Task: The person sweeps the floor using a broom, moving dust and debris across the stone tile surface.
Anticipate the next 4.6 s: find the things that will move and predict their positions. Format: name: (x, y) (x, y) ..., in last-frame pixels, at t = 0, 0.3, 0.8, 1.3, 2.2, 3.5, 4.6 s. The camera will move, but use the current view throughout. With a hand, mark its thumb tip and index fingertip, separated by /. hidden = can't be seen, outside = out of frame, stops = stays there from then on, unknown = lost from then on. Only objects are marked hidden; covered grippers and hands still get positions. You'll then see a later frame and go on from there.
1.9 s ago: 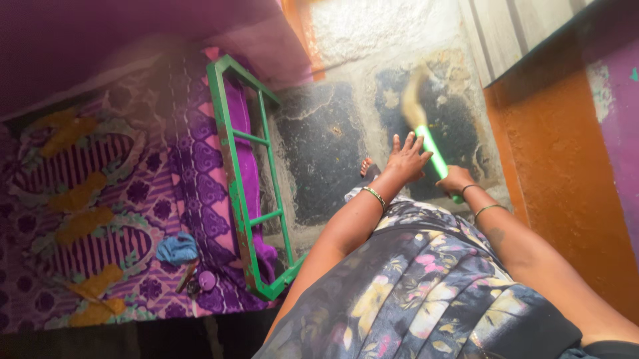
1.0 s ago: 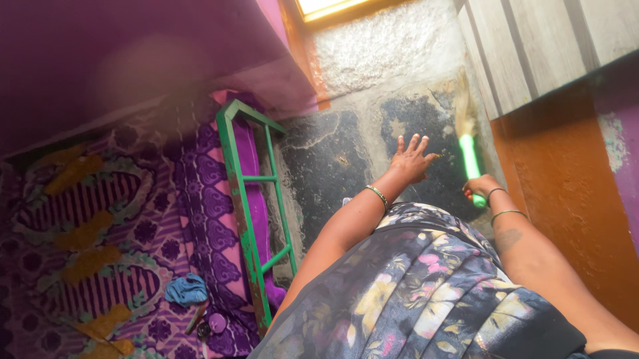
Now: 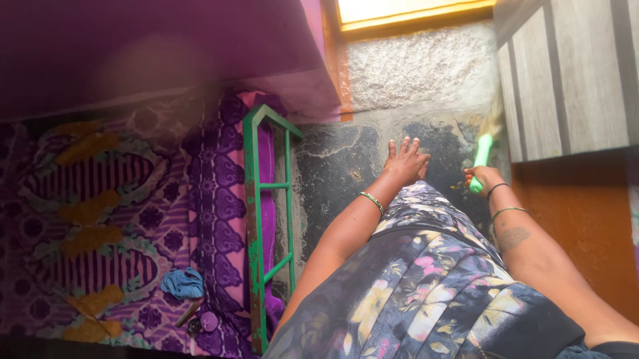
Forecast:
grass broom with green handle: (485, 143) (446, 114) (426, 55) (497, 59) (385, 80) (442, 154) (415, 215)
left hand: (419, 172)/(428, 154) (418, 152)/(422, 129) (439, 117)/(447, 93) (441, 94)/(446, 70) (410, 107)/(405, 84) (465, 203)/(463, 177) (466, 276)/(455, 253)
right hand: (459, 170)/(461, 171) (436, 149)/(438, 150) (454, 117)/(458, 114) (478, 88)/(480, 89) (429, 109)/(438, 108) (493, 198)/(505, 201) (482, 241)/(490, 239)

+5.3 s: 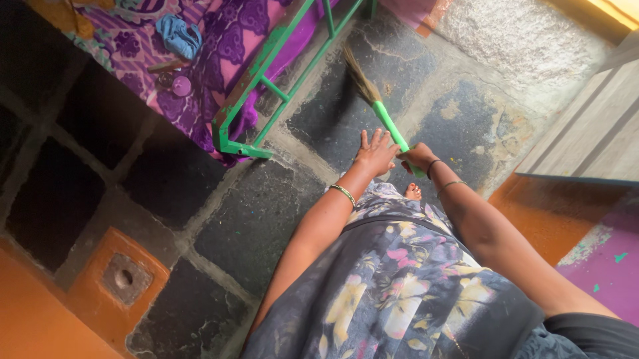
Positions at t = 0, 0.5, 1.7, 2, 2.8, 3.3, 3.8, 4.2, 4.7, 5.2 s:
grass broom with green handle: (380, 109) (389, 125) (412, 158) (470, 182) (411, 221) (417, 257) (371, 281) (369, 298) (386, 303) (361, 304)
left hand: (392, 167)/(398, 146) (395, 178)/(405, 160) (432, 223)/(444, 205) (444, 253)/(458, 237) (400, 291)/(411, 273) (381, 330)/(390, 310) (391, 341)/(400, 321) (417, 347)/(423, 323) (440, 350)/(443, 326) (433, 348)/(435, 324)
right hand: (397, 155)/(404, 162) (401, 177)/(403, 185) (437, 224)/(440, 226) (460, 243)/(464, 242) (411, 262)/(415, 269) (398, 299)/(402, 303) (388, 325)/(392, 330) (405, 344)/(409, 343) (426, 353)/(431, 347) (421, 350)/(420, 337)

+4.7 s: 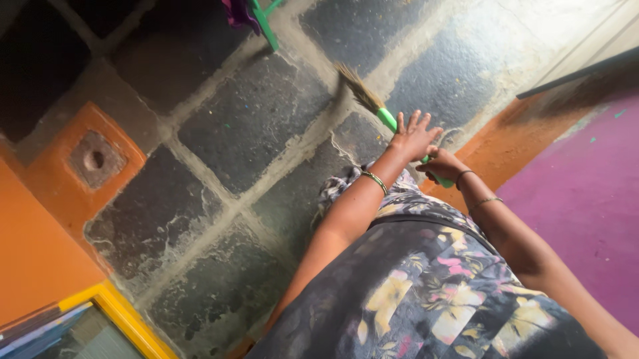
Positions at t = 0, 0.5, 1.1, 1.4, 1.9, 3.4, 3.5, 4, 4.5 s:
grass broom with green handle: (384, 116) (355, 132) (377, 107) (337, 122) (349, 134) (275, 135) (255, 154) (240, 194) (197, 144)
left hand: (434, 150)/(441, 130) (426, 155)/(432, 135) (398, 159)/(398, 139) (392, 155)/(389, 137) (387, 153)/(382, 134) (306, 181)/(301, 162) (295, 185)/(289, 166) (240, 208)/(230, 191) (210, 209)/(199, 192)
right hand: (416, 169)/(422, 166) (408, 180)/(409, 171) (410, 156)/(402, 140) (393, 167)/(393, 158) (410, 157)/(397, 156) (332, 181)/(320, 173) (321, 185)/(309, 181) (286, 183)/(279, 189) (243, 174)/(236, 171)

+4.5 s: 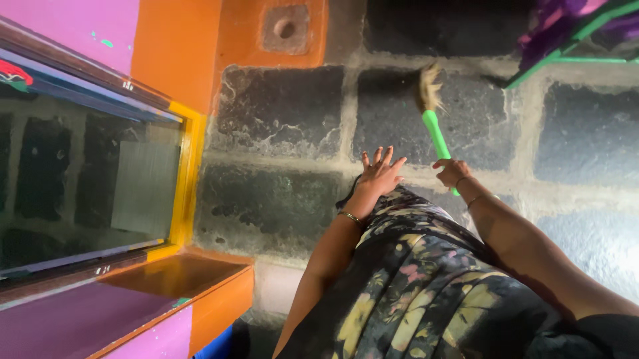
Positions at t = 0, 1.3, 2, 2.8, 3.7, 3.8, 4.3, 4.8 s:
grass broom with green handle: (430, 119) (377, 54) (294, 120) (254, 81) (252, 55) (239, 58) (234, 85) outside
left hand: (401, 179)/(404, 158) (357, 107)/(355, 86) (308, 100)/(307, 76) (261, 101)/(260, 76) (243, 99)/(240, 75) (243, 93)/(239, 71) (236, 60)/(235, 34) (244, 20)/outside
right hand: (437, 175)/(430, 166) (388, 108)/(387, 100) (347, 128)/(337, 133) (302, 117)/(293, 116) (287, 100)/(282, 97) (282, 101)/(277, 98) (281, 81)/(274, 88) (290, 30)/(291, 26)

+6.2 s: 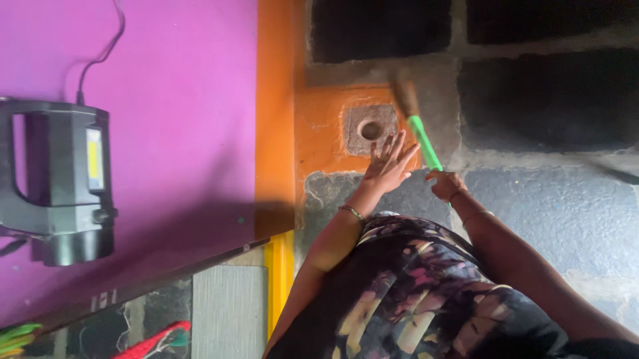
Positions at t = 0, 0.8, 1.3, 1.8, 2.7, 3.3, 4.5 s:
grass broom with green handle: (415, 123) (424, 134) (357, 107) (389, 79) (375, 74) (420, 26) (423, 26)
left hand: (408, 175)/(418, 144) (371, 174)/(379, 143) (365, 146)/(376, 114) (365, 103)/(374, 69) (370, 65)/(387, 34) (347, 32)/(367, 0) (355, 29)/(380, 1)
right hand: (435, 186)/(424, 176) (416, 182)/(414, 172) (390, 154)/(380, 146) (411, 121)/(401, 116) (395, 107)/(387, 103) (380, 68)/(387, 64) (387, 74)/(391, 69)

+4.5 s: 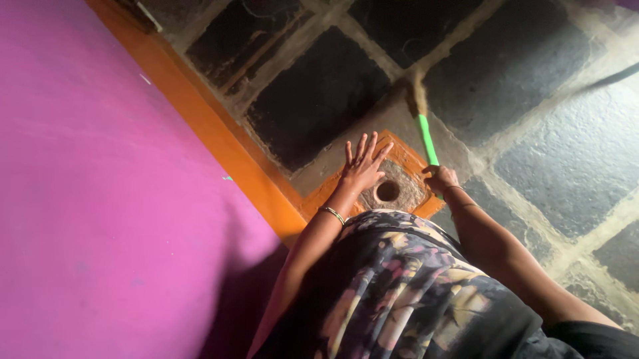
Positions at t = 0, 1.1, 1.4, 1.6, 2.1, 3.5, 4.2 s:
grass broom with green handle: (423, 122) (457, 154) (435, 149) (421, 171) (532, 168) outside outside
left hand: (383, 174)/(391, 141) (400, 190)/(415, 158) (418, 192)/(436, 162) (432, 191)/(452, 161) (468, 183)/(493, 153) (618, 209)/outside outside
right hand: (424, 179)/(421, 171) (448, 203)/(446, 195) (449, 212)/(443, 202) (458, 219)/(447, 210) (518, 212)/(516, 203) (619, 262)/(631, 265) outside

